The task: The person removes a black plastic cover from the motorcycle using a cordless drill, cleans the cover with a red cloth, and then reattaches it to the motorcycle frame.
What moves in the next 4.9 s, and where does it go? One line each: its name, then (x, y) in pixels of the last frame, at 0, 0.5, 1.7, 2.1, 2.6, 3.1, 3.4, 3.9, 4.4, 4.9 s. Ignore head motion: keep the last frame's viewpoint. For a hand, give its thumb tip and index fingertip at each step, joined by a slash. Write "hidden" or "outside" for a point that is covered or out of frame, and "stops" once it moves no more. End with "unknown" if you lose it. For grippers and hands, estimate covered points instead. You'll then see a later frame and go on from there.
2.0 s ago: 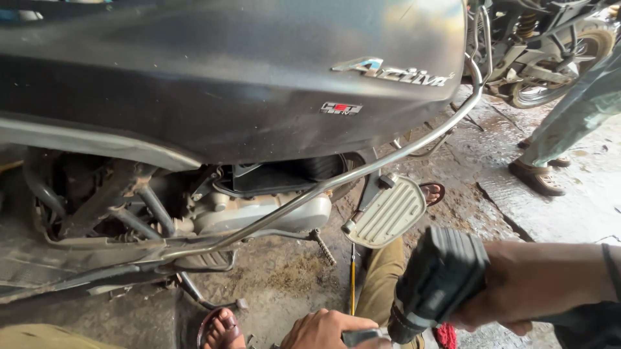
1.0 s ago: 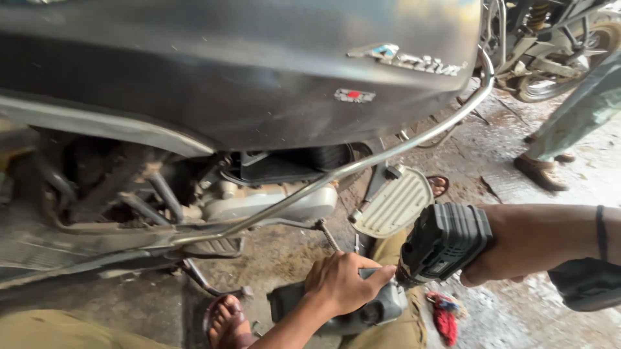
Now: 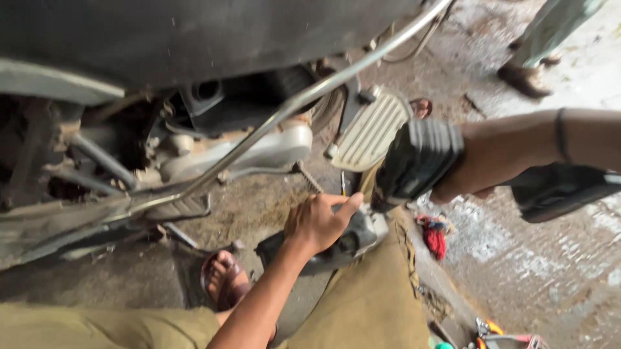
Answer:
cordless drill: (466, 174) (476, 178) (478, 185) (485, 183) (485, 180) (489, 176) (488, 177) (492, 179) (499, 195) (479, 212)
large black air filter cover: (325, 249) (328, 238) (333, 238) (331, 237) (331, 235) (332, 234) (332, 235) (332, 236) (327, 241) (324, 245)
small black plastic cover: (351, 215) (355, 210) (358, 209) (360, 210) (359, 210) (360, 207) (360, 208) (364, 208) (361, 211) (357, 213)
left hand: (362, 200)/(350, 206) (362, 191)/(352, 198) (365, 187)/(355, 193) (367, 187)/(357, 192) (368, 188)/(357, 193) (366, 186)/(357, 192) (367, 186)/(356, 192) (370, 187)/(359, 193) (367, 186)/(362, 190) (367, 188)/(364, 193)
right hand: (431, 197)/(441, 194) (425, 195)/(430, 190) (425, 198)/(438, 203) (421, 195)/(432, 197) (422, 191)/(441, 200) (429, 191)/(449, 200) (426, 192)/(450, 200) (437, 197)/(455, 202) (457, 218)/(466, 217) (440, 233)/(450, 232)

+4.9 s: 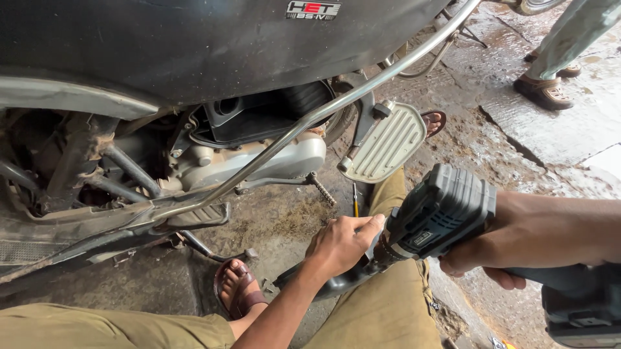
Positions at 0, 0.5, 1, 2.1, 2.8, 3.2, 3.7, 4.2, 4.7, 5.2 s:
cordless drill: (495, 247) (497, 249) (499, 248) (482, 241) (486, 243) (487, 244) (489, 244) (508, 253) (514, 257) (503, 238)
left hand: (381, 218)/(377, 222) (380, 216)/(376, 221) (380, 216)/(376, 221) (375, 214)/(372, 219) (373, 212)/(369, 223) (373, 214)/(370, 221) (374, 216)/(371, 221) (375, 264)/(372, 220) (374, 250)/(376, 225) (374, 285)/(365, 224)
right hand: (456, 267)/(465, 266) (456, 271)/(461, 262) (456, 266)/(466, 266) (447, 261)/(457, 262) (442, 259)/(459, 266) (443, 264)/(466, 270) (447, 265)/(456, 257) (459, 272)/(459, 266) (479, 289)/(439, 254) (487, 273)/(474, 223)

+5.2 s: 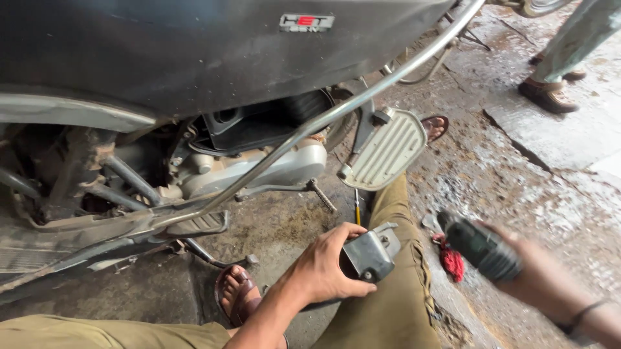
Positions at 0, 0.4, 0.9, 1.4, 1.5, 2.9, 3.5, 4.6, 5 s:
cordless drill: (483, 254) (451, 275) (458, 235) stops
large black air filter cover: (344, 283) (371, 254) (387, 244) (374, 264) (373, 263) (352, 267) (353, 267) (364, 265) (364, 266)
small black plastic cover: (368, 257) (366, 254) (370, 259) (377, 268) (377, 269) (320, 223) (306, 219) (291, 195) (301, 210)
left hand: (372, 292)/(363, 231) (368, 286)/(362, 232) (372, 287)/(370, 232) (378, 296)/(380, 237) (379, 296)/(380, 238) (324, 251)/(316, 205) (308, 235)/(289, 203) (283, 198)/(295, 189) (298, 222)/(298, 186)
right hand: (488, 279)/(474, 229) (450, 317)/(449, 273) (444, 297)/(447, 270) (396, 215)/(399, 238) (395, 216)/(401, 240) (396, 215)/(403, 241) (398, 217)/(403, 244) (404, 222)/(410, 246) (402, 256)/(418, 267)

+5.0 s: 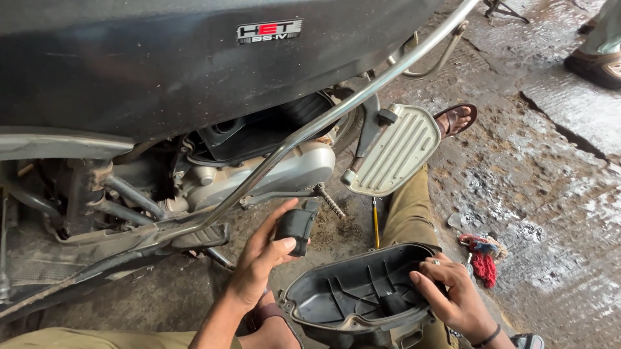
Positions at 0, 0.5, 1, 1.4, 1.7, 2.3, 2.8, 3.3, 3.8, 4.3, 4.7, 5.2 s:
large black air filter cover: (363, 293) (365, 297) (422, 307) (349, 268) (327, 241) (325, 231) stops
small black plastic cover: (295, 229) (291, 229) (297, 233) (277, 225) (266, 228) (291, 242) (322, 256) (393, 244) (398, 238) (396, 239) (383, 235) (336, 267)
red cloth rag: (482, 259) (482, 259) (482, 259) (482, 259) (482, 259) (482, 259) (482, 259) (482, 259) (482, 259) (482, 259) (482, 259) (485, 274)
small dark screws: hidden hidden hidden hidden hidden hidden hidden hidden (391, 143) (374, 144) (372, 166) (372, 166)
left hand: (289, 244)/(294, 201) (269, 235)/(296, 212) (273, 241)/(306, 212) (248, 233)/(286, 212) (235, 236)/(278, 222) (262, 248)/(295, 235) (299, 252)/(319, 232) (330, 277)/(331, 269) (391, 157)/(394, 156) (375, 162)/(378, 162) (330, 223)/(337, 226) (309, 244)/(342, 236)
right hand: (414, 274)/(432, 286) (413, 288)/(437, 295) (455, 318)/(489, 317) (398, 227)/(401, 241) (331, 225)/(344, 234) (333, 242)/(319, 230) (347, 258)/(346, 242) (402, 254)/(402, 247) (404, 252)/(401, 245) (402, 253)/(398, 246) (403, 244)/(408, 239) (477, 242)/(487, 227)

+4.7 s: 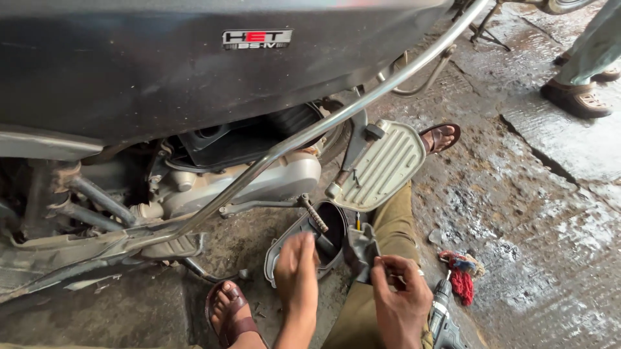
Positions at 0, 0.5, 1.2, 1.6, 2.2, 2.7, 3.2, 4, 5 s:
small black plastic cover: (361, 254) (313, 285) (289, 296) (241, 314) (238, 304) (235, 286) (234, 286) (246, 293) (246, 298)
red cloth rag: (462, 276) (459, 294) (436, 262) (253, 311) outside (221, 295) (209, 326) (251, 314) (369, 252)
left hand: (308, 239)/(315, 243) (286, 260)/(320, 253) (262, 263)/(288, 252) (224, 272)/(250, 262) (205, 268)/(244, 255) (187, 282)/(228, 249) (172, 282)/(226, 255) (206, 305)/(248, 262) (184, 277)/(232, 243)
right hand: (380, 263)/(386, 259) (453, 263)/(462, 248) (454, 266)/(453, 256) (254, 342)/(231, 308) outside/(272, 344) (229, 297)/(215, 288) (220, 343)/(222, 341) (238, 320)/(235, 306) (397, 225)/(386, 207)

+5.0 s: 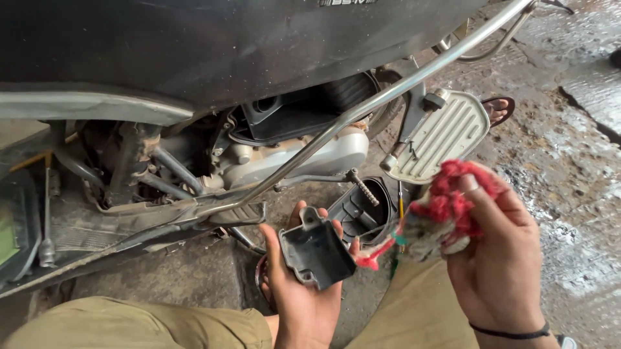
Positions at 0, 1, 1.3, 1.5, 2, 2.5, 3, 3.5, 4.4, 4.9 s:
small black plastic cover: (316, 252) (332, 264) (324, 267) (313, 263) (319, 262) (315, 259) (327, 279) (277, 265) (300, 269) (331, 313)
red cloth rag: (444, 208) (346, 239) (407, 204) (424, 219) (335, 254) (322, 252) (343, 292) (373, 278) (334, 298) (454, 251)
left hand: (261, 230)/(300, 203) (313, 223)/(339, 228) (292, 226)/(325, 229) (272, 219)/(312, 221) (288, 230)/(316, 221) (296, 233)/(314, 220) (317, 242)/(337, 240) (224, 235)/(281, 215) (310, 261)/(321, 240) (345, 278)/(316, 267)
right hand: (479, 179)/(465, 163) (333, 243)/(341, 238) (414, 190)/(419, 191) (443, 196)/(450, 197) (322, 257)/(331, 247) (323, 292)/(312, 259) (333, 295)/(342, 294) (380, 283)/(370, 251) (333, 307)/(335, 283) (469, 238)/(446, 229)

